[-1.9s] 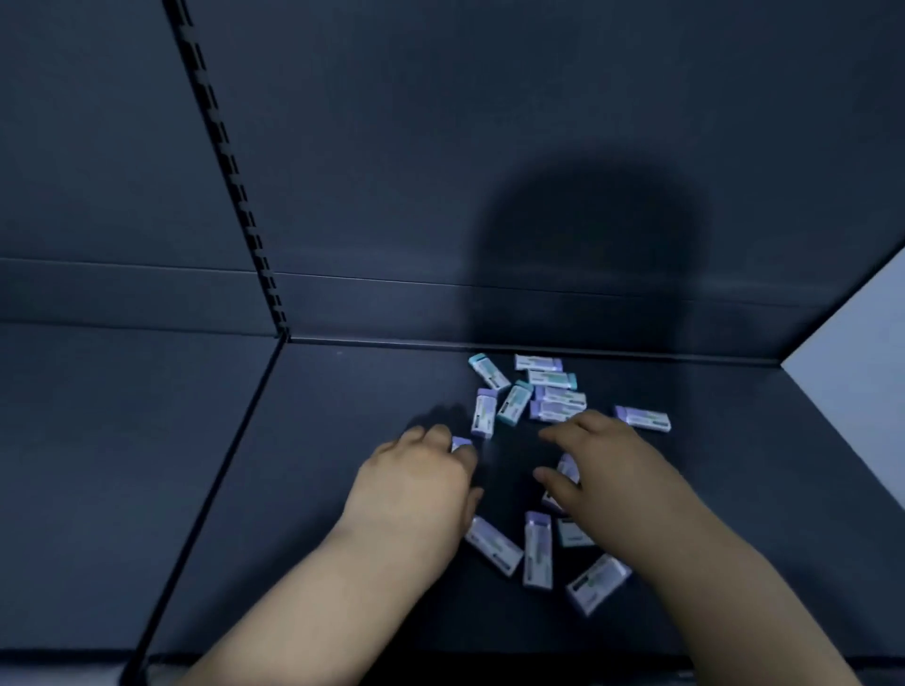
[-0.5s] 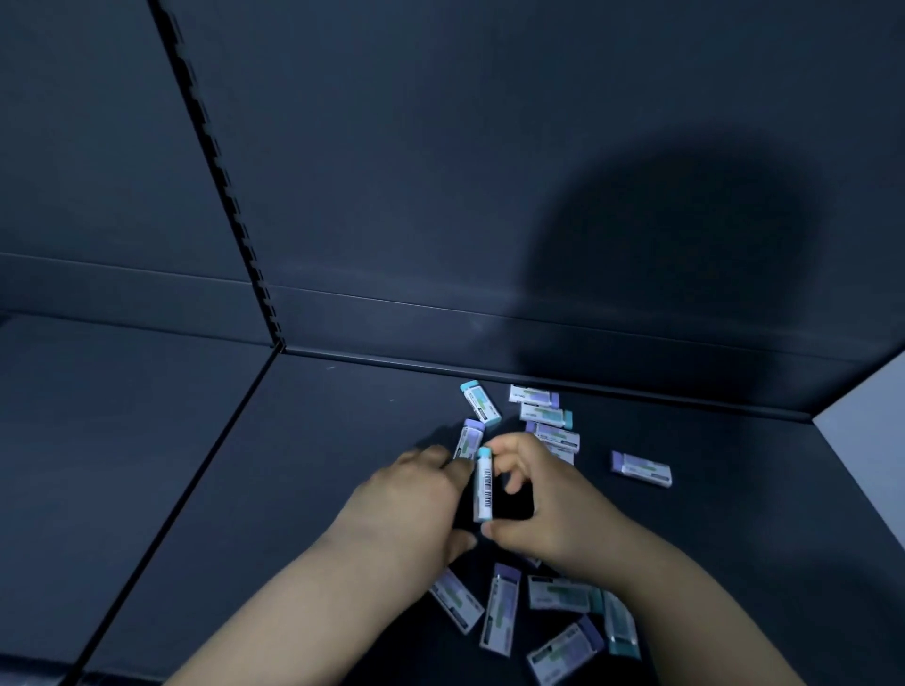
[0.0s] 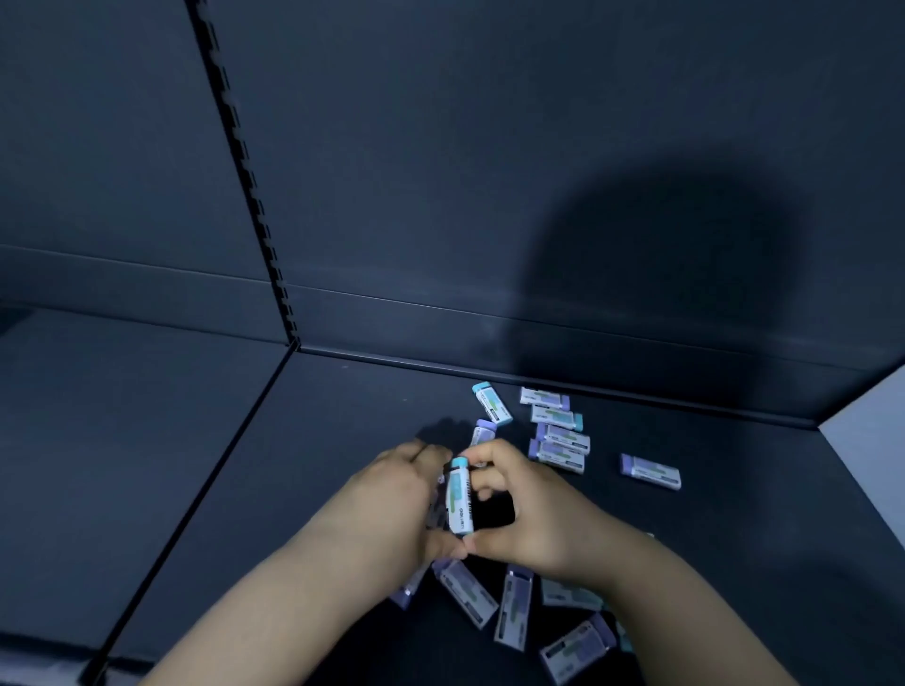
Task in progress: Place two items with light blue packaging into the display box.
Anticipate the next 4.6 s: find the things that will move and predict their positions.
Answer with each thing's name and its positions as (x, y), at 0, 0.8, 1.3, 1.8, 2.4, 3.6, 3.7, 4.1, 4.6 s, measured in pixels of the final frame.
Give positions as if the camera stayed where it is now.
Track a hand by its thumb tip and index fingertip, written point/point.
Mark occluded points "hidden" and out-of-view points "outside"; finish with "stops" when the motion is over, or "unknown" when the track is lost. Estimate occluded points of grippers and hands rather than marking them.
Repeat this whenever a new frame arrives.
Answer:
light blue eraser: (460, 496) (367, 477) (365, 474) (361, 473) (149, 467) outside outside outside outside
light blue eraser: (492, 403) (486, 393) (398, 470) (398, 475) (230, 478) outside outside outside outside
left hand: (479, 523)/(468, 423) (382, 496)/(376, 426) (381, 498)/(389, 433) (377, 502)/(390, 428) (198, 494)/(238, 405) outside outside outside outside
right hand: (456, 539)/(451, 457) (490, 395)/(507, 385) (396, 448)/(414, 467) (373, 508)/(390, 427) (183, 509)/(237, 412) outside outside outside outside

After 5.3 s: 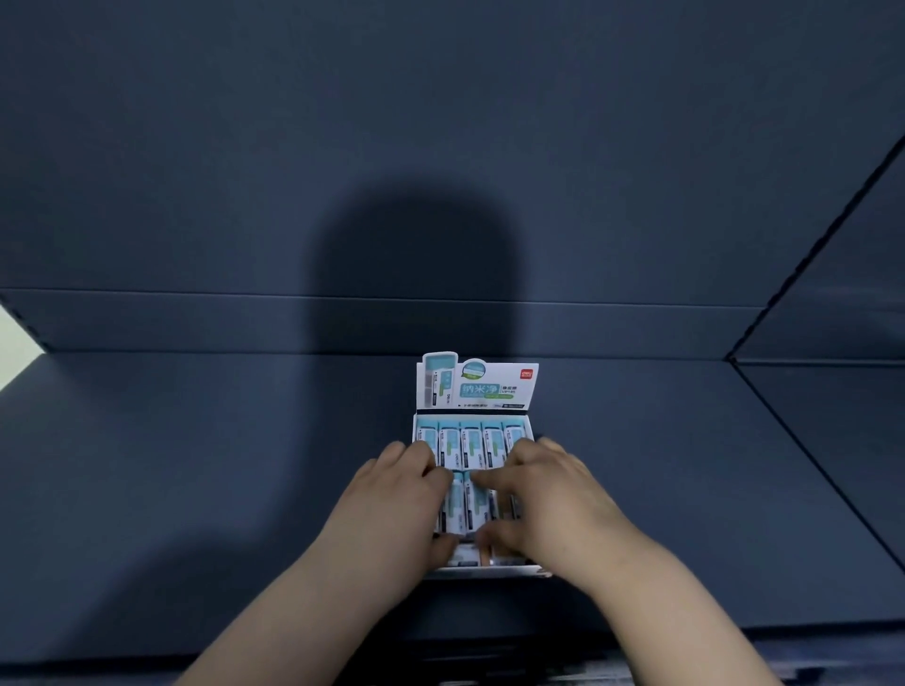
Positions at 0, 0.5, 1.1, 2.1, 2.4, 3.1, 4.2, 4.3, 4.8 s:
light blue eraser: (477, 504) (505, 510) stops
left hand: (470, 515)/(464, 452) (530, 464)/(508, 413) (807, 482)/(757, 422) outside outside outside outside outside outside
right hand: (459, 521)/(456, 450) (519, 480)/(520, 410) (789, 500)/(752, 424) outside outside outside outside outside outside

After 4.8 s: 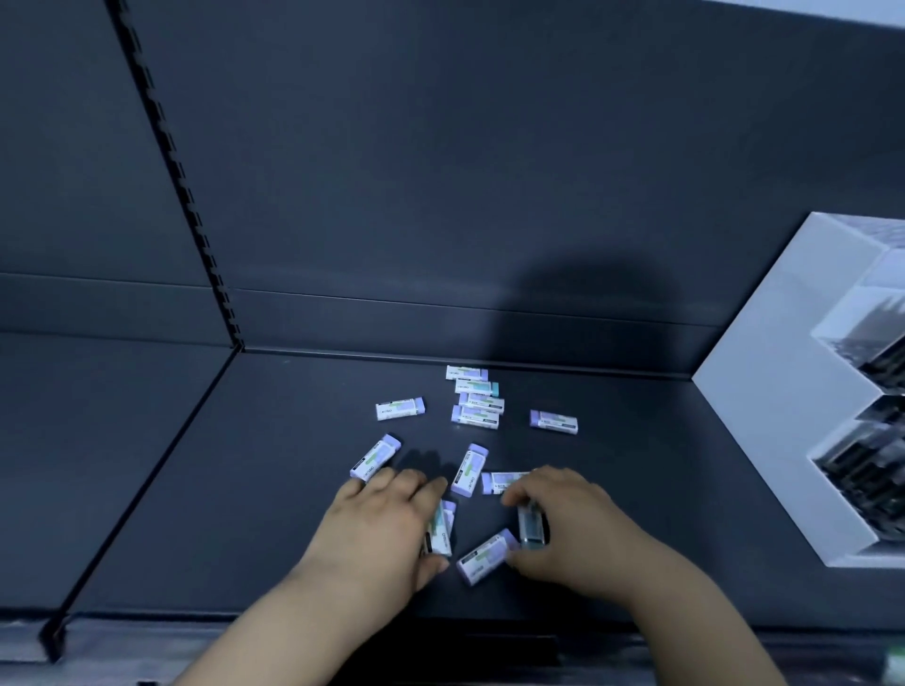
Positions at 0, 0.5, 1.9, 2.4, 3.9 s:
light blue eraser: (438, 529) (432, 523) (420, 503) (380, 474) outside
light blue eraser: (530, 523) (536, 482) (461, 489) (404, 474) outside
left hand: (460, 529)/(460, 440) (454, 527)/(442, 450) (442, 521)/(422, 449) (389, 516)/(383, 450) outside
right hand: (499, 547)/(493, 495) (517, 473)/(516, 481) (451, 519)/(443, 439) (387, 512)/(391, 432) outside

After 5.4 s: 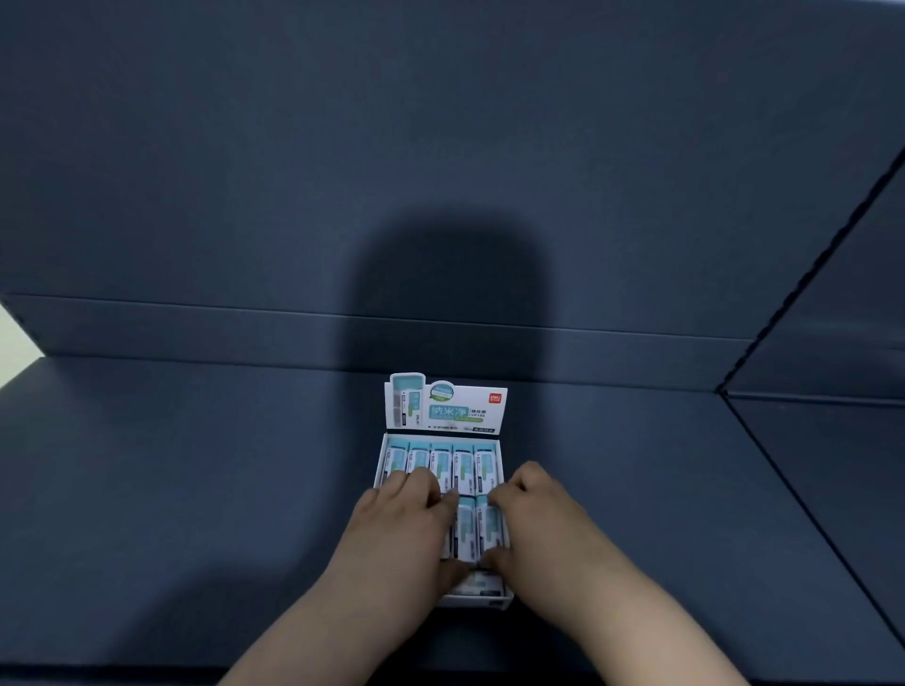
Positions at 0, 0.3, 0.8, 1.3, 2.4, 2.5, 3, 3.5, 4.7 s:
left hand: (481, 535)/(472, 452) (479, 536)/(470, 461) (508, 542)/(485, 497) (715, 592)/(688, 528) outside outside outside outside outside
right hand: (477, 540)/(484, 491) (479, 540)/(481, 487) (497, 523)/(500, 469) (744, 524)/(722, 467) outside outside outside outside outside

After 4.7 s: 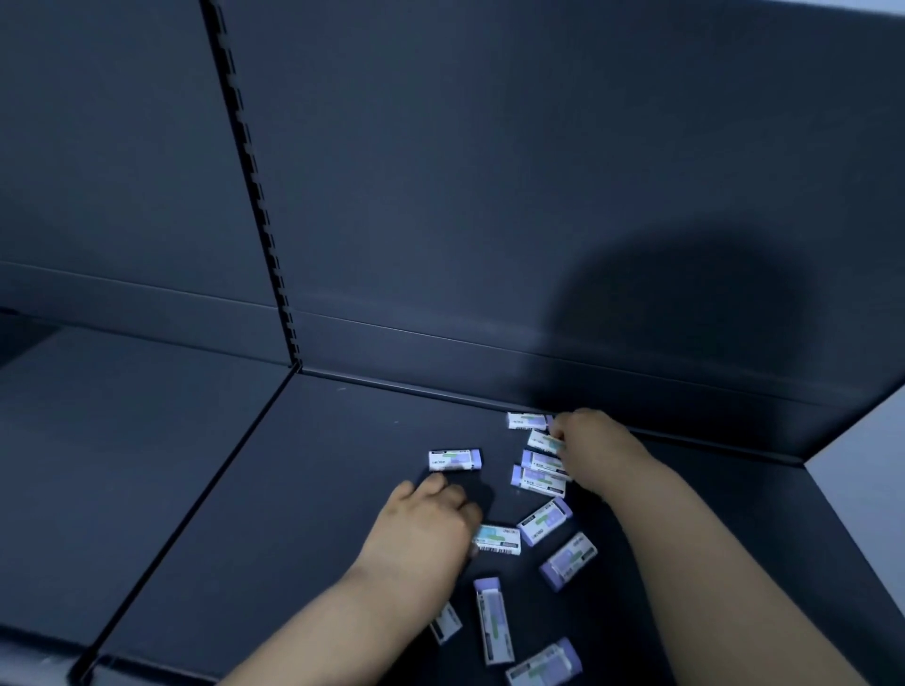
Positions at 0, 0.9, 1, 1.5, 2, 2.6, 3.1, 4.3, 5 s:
light blue eraser: (493, 539) (472, 544) (457, 544) (436, 547) (427, 526) (269, 515) (177, 556) outside outside
light blue eraser: (547, 444) (548, 500) (517, 541) (469, 532) (480, 519) (285, 527) (207, 563) outside outside
left hand: (482, 520)/(481, 495) (459, 524)/(461, 496) (447, 523)/(451, 490) (433, 529)/(446, 496) (375, 592)/(394, 545) (168, 552)/(182, 515) (37, 600)/(49, 552) outside outside
right hand: (573, 445)/(560, 442) (533, 461)/(537, 445) (501, 490)/(495, 471) (466, 546)/(469, 519) (466, 520)/(466, 501) (234, 510)/(244, 480) (121, 554)/(137, 522) outside outside

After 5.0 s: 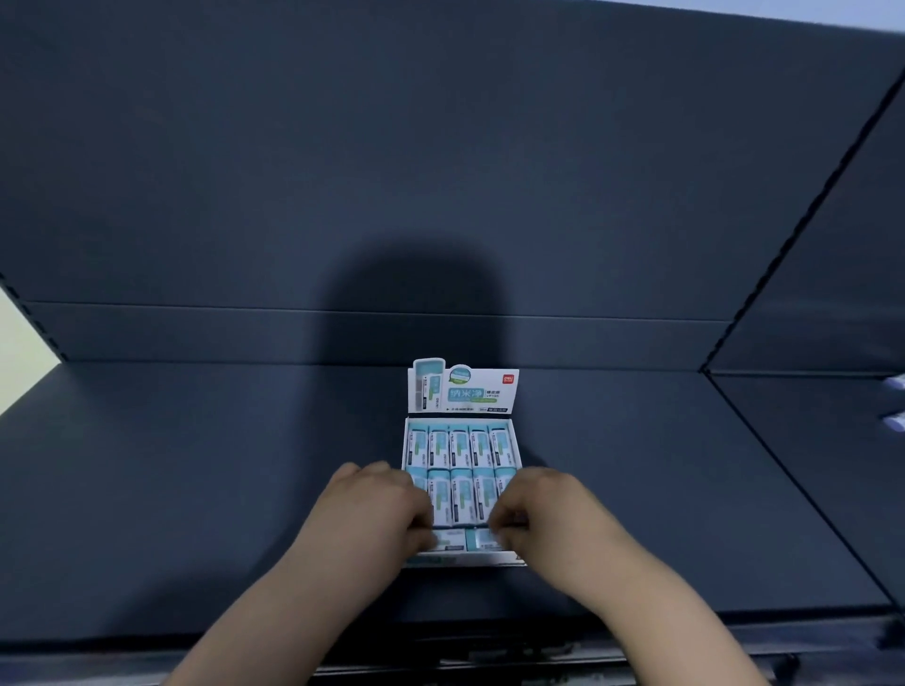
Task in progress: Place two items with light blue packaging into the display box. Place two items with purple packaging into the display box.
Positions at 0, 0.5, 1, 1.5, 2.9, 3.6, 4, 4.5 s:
light blue eraser: (489, 539) (519, 544) (519, 544) (519, 544) hidden hidden hidden hidden
white cardboard display box: (462, 478) (468, 479) (491, 488) (499, 477) (499, 477) hidden hidden hidden
left hand: (450, 516)/(444, 502) (419, 473)/(412, 421) (443, 486)/(432, 432) (491, 501)/(481, 457) (884, 523)/(860, 466) outside outside outside
right hand: (499, 523)/(484, 521) (525, 485)/(521, 477) (554, 495)/(554, 489) (586, 473)/(594, 450) outside outside outside outside

